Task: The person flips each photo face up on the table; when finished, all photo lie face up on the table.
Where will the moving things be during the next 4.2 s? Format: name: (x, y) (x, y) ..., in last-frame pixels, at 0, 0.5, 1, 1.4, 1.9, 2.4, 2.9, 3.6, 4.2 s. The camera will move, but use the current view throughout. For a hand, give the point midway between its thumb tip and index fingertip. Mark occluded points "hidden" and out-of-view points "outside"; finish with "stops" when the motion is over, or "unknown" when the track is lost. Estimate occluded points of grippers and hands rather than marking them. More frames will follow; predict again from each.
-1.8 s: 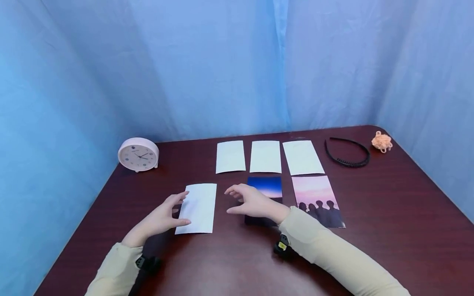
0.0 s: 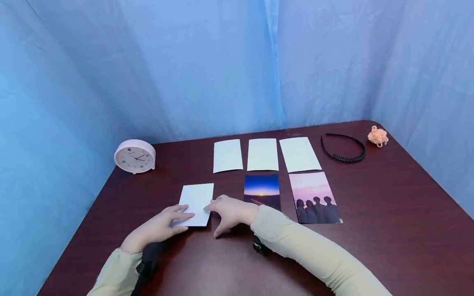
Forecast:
photo of a steak plate: (196, 205) (197, 198) (193, 200) (194, 193) (197, 187) (204, 175) (203, 173) (199, 203) (202, 211)
left hand: (195, 221) (192, 209) (188, 198) (181, 184) (184, 186) (189, 189) (191, 187) (180, 186) (190, 187)
right hand: (213, 221) (212, 212) (211, 203) (212, 191) (216, 186) (223, 177) (223, 177) (230, 175) (219, 199)

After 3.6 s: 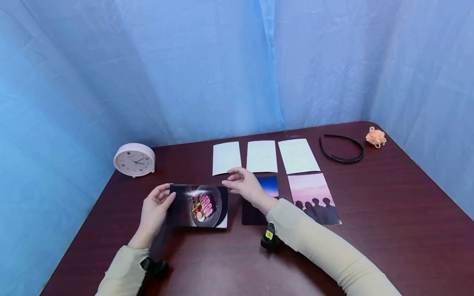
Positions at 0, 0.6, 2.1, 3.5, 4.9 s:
photo of a steak plate: (198, 206) (202, 214) (204, 199) (206, 190) (214, 199)
left hand: (179, 189) (189, 189) (182, 185) (193, 183) (205, 190)
right hand: (229, 177) (218, 201) (221, 193) (226, 180) (234, 186)

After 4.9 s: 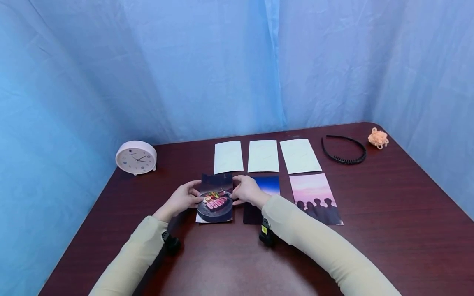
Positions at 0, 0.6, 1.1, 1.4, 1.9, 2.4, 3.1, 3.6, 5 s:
left hand: (206, 189) (208, 191) (208, 193) (206, 195) (207, 184) (209, 169) (212, 163) (218, 163) (220, 169)
right hand: (236, 186) (237, 188) (237, 188) (238, 188) (242, 181) (242, 164) (243, 159) (238, 160) (235, 166)

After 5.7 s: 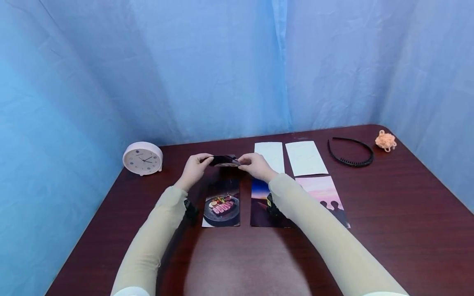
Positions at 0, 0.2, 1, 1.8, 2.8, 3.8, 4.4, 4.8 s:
photo of a ramen bowl: (225, 161) (225, 157) (237, 147) (232, 151) (226, 164) (232, 183) (230, 182) (233, 170)
left hand: (219, 158) (218, 155) (220, 152) (222, 157) (214, 158) (223, 163) (217, 156) (205, 154)
right hand: (242, 165) (243, 161) (253, 147) (248, 154) (266, 148) (248, 173) (248, 175) (251, 166)

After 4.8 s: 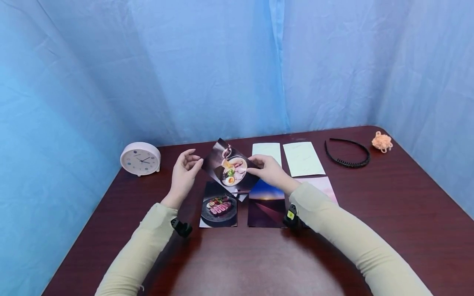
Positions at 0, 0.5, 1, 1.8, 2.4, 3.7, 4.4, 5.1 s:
photo of a ramen bowl: (230, 170) (231, 161) (227, 158) (224, 156) (225, 157) (224, 157) stops
left hand: (203, 155) (211, 161) (222, 166) (216, 163) (214, 164) (214, 164) (215, 167) (213, 169)

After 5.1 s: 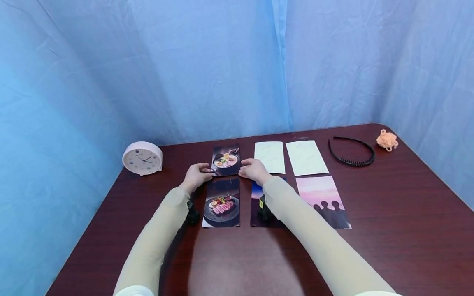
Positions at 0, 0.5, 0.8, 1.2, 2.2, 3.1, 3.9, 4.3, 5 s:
photo with a white back: (270, 156) (270, 156) (270, 156) (270, 156) (270, 156) (270, 156) (266, 156) (265, 156) (261, 155)
left hand: (215, 169) (213, 168) (214, 164) (223, 159) (251, 157) (261, 163) (264, 167) (265, 166) (260, 162)
right hand: (244, 166) (245, 168) (249, 163) (259, 158) (281, 159) (279, 162) (276, 164) (276, 166) (273, 162)

